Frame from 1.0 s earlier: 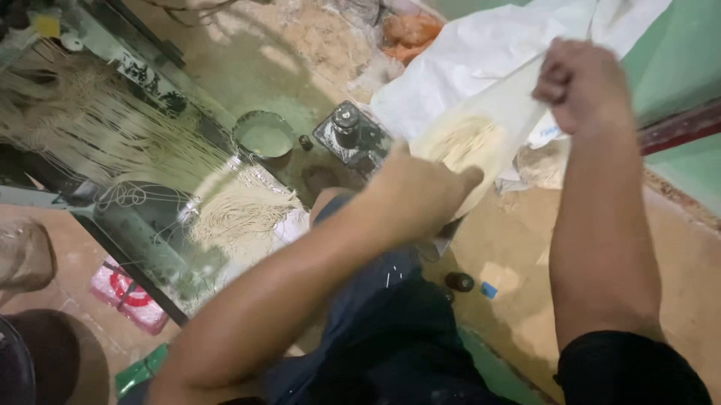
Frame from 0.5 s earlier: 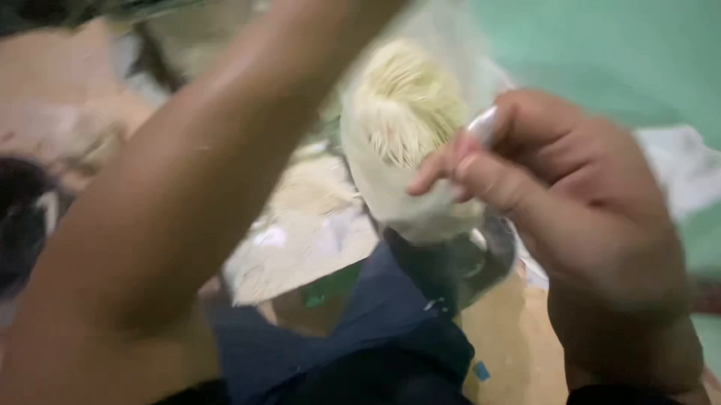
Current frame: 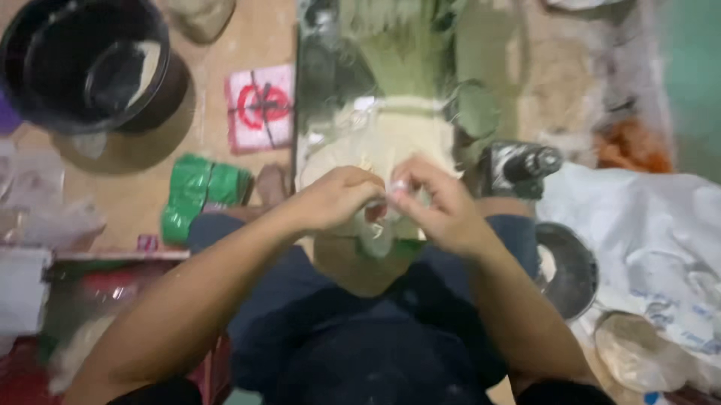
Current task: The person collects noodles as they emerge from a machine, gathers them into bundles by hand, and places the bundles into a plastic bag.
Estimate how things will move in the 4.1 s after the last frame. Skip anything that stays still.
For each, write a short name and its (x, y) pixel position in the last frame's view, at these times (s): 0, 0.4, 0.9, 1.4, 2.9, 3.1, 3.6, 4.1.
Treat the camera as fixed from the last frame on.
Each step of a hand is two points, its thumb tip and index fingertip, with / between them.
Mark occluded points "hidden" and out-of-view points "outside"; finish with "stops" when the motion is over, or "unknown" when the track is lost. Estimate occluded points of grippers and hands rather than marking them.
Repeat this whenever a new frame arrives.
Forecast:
clear plastic bag of noodles: (363, 166) (329, 167) (337, 156) (347, 167) (338, 158) (338, 160) (367, 156) (360, 188)
left hand: (382, 186)/(387, 207) (349, 200)/(350, 199) (363, 178)/(367, 188) (322, 181)/(325, 184) (348, 176)/(351, 185) (350, 178)/(346, 184) (367, 174)/(355, 157) (379, 160)/(369, 167)
right hand: (386, 190)/(396, 193) (349, 165)/(348, 163) (389, 177)/(389, 191) (398, 186)/(415, 208) (349, 179)/(345, 173) (355, 173)/(352, 172) (400, 156)/(410, 143) (421, 180)/(409, 181)

